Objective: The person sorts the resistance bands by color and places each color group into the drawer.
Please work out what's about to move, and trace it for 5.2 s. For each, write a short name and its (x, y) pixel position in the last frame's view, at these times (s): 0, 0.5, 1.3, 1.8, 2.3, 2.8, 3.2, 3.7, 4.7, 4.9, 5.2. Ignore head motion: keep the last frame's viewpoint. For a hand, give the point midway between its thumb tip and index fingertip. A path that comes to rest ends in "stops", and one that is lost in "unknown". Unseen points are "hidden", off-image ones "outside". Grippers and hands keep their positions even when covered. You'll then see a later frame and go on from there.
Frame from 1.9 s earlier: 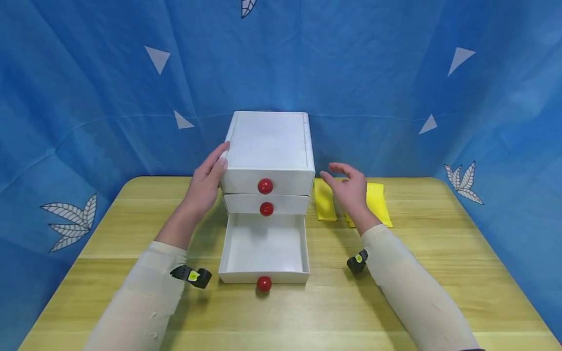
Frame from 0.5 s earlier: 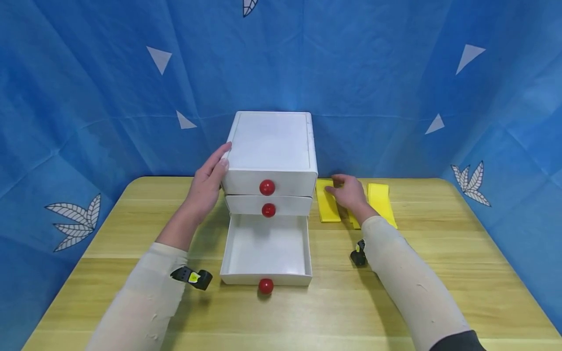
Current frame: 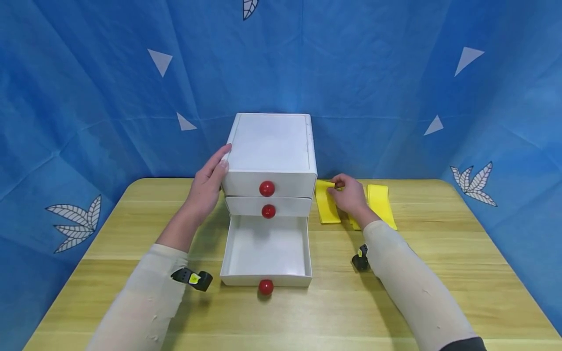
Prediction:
yellow resistance band: (328, 203) (328, 202) (342, 191) (335, 203) (309, 217) (278, 236) (249, 248) (259, 249) (280, 252) stops
right hand: (331, 186) (335, 186) (354, 182) (353, 191) (329, 207) (288, 226) (262, 236) (269, 236) (317, 229) (329, 227) (343, 220)

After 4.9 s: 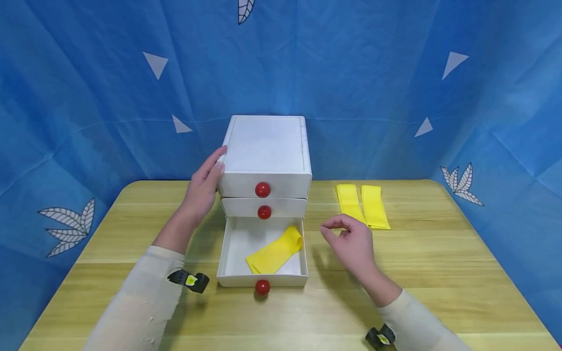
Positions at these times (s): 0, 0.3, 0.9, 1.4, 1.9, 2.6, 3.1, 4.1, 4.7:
yellow resistance band: (350, 204) (350, 204) (350, 204) (350, 204) (350, 204) (350, 207) (350, 208) (350, 198) (345, 181)
right hand: (323, 227) (336, 220) (345, 201) (350, 190) (351, 184) (351, 186) (350, 190) (356, 179) (357, 166)

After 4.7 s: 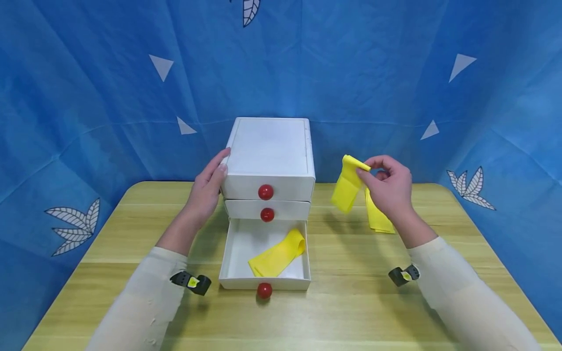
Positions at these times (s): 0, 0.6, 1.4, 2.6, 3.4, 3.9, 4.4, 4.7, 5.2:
yellow resistance band: (349, 184) (311, 212) (244, 249) (273, 255) stops
right hand: (361, 169) (325, 196) (255, 234) (309, 225) (369, 192) (374, 185) (375, 189) (377, 191) (384, 195)

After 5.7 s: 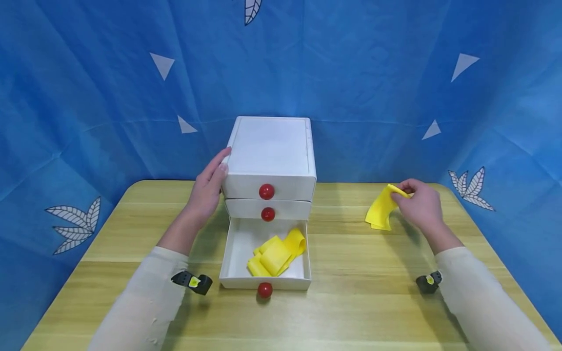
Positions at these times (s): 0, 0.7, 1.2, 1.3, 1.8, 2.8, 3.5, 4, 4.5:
yellow resistance band: (381, 208) (366, 197) (320, 204) (306, 211) (251, 242) (267, 253) (263, 249) stops
right hand: (394, 192) (380, 186) (332, 196) (321, 202) (265, 235) (295, 232) (273, 298) (267, 299) (263, 297)

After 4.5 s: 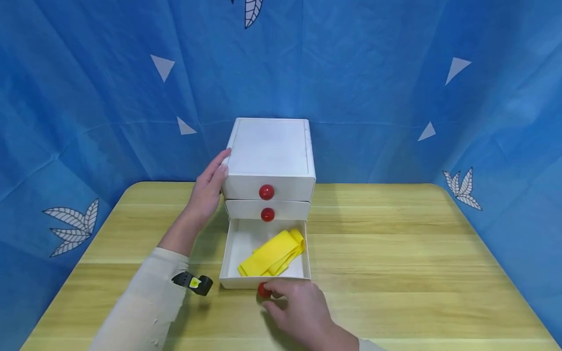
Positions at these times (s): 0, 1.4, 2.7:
white drawer with red knob: (265, 261) (265, 241) hidden
right hand: (264, 296) (265, 263) unknown

